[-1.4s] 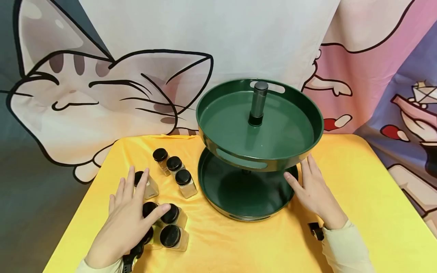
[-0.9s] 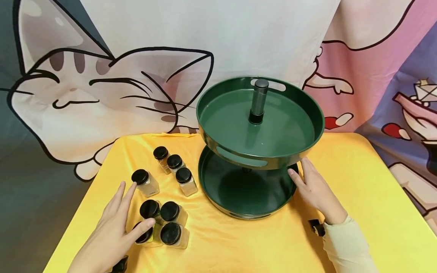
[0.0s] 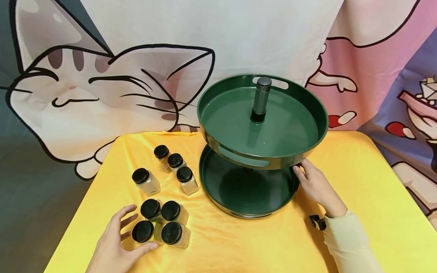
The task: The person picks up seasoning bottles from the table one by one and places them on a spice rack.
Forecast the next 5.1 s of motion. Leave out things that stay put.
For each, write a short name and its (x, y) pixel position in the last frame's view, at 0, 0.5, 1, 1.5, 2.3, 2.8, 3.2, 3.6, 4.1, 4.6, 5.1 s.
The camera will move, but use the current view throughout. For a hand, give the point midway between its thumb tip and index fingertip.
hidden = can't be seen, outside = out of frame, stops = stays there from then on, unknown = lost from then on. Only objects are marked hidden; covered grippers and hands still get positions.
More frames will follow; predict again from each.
black-lidded jar of yellow seasoning: (147, 233) (147, 233) (147, 232) (143, 232) (124, 223) (118, 207) (134, 190) (155, 175) (182, 159) (191, 148) (199, 149)
left hand: (143, 223) (149, 231) (149, 233) (144, 231) (122, 217) (116, 204) (133, 186) (154, 172) (182, 152) (194, 143) (202, 147)

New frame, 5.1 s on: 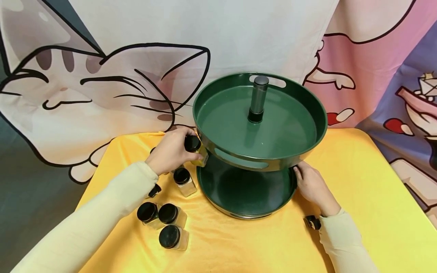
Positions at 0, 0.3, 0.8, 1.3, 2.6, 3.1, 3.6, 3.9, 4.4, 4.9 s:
black-lidded jar of yellow seasoning: (196, 150) (200, 150) (206, 154) stops
black-lidded jar of white seasoning: (152, 190) (152, 190) (152, 190) (152, 190) (152, 190) (152, 190) (152, 190) (152, 190) (152, 190) (143, 184)
left hand: (199, 148) (205, 150) (211, 145) (213, 155) (182, 145) (156, 148) (139, 169) (136, 179) (140, 182) (141, 179)

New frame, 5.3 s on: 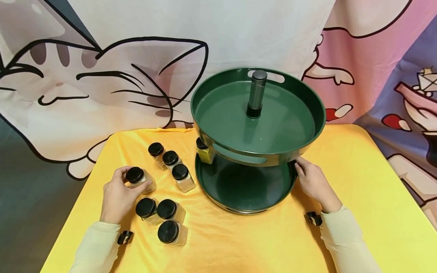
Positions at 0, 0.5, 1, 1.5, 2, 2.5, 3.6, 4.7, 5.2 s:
black-lidded jar of white seasoning: (141, 180) (138, 179) (131, 175) (134, 166) (152, 158) (179, 159) (207, 164) (212, 171) (212, 173)
left hand: (138, 176) (136, 176) (130, 171) (133, 163) (152, 156) (181, 156) (209, 165) (217, 170) (215, 173)

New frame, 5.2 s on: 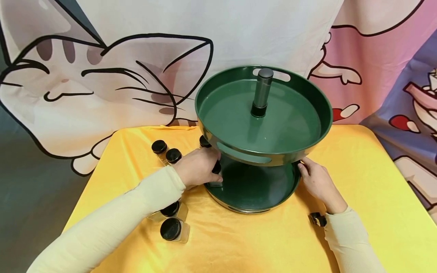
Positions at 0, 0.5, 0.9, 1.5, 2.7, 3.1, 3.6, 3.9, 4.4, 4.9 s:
black-lidded jar of green herbs: (153, 209) (153, 209) (153, 209) (153, 209) (153, 209) (152, 208) (151, 210) (149, 209) (146, 205) (142, 196)
left hand: (219, 172) (211, 169) (196, 164) (163, 174) (152, 211) (155, 209) (154, 211) (153, 210) (149, 205) (142, 196)
right hand: (298, 160) (298, 159) (298, 160) (297, 160) (298, 161) (297, 159) (296, 163) (296, 164) (294, 168) (293, 170)

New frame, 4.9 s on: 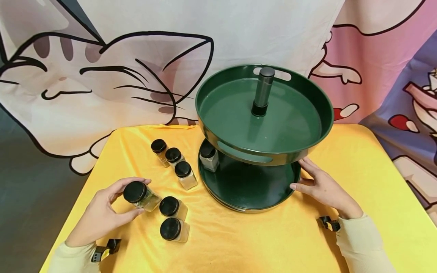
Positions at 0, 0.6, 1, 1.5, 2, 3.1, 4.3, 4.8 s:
black-lidded jar of green herbs: (142, 196) (152, 185) (167, 178) (191, 171) (204, 167) (216, 171) stops
left hand: (142, 196) (152, 184) (168, 176) (193, 172) (204, 167) (215, 172) (217, 175) (206, 169)

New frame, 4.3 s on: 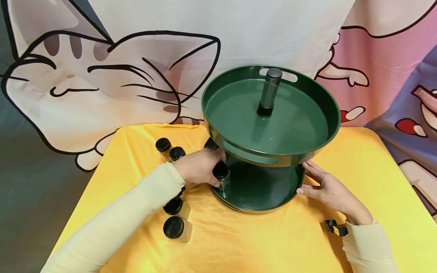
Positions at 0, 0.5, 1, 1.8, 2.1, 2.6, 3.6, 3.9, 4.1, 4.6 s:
left hand: (221, 175) (211, 169) (182, 177) (160, 202) (161, 210) (168, 220) (178, 229) (179, 228) (180, 229) (182, 230)

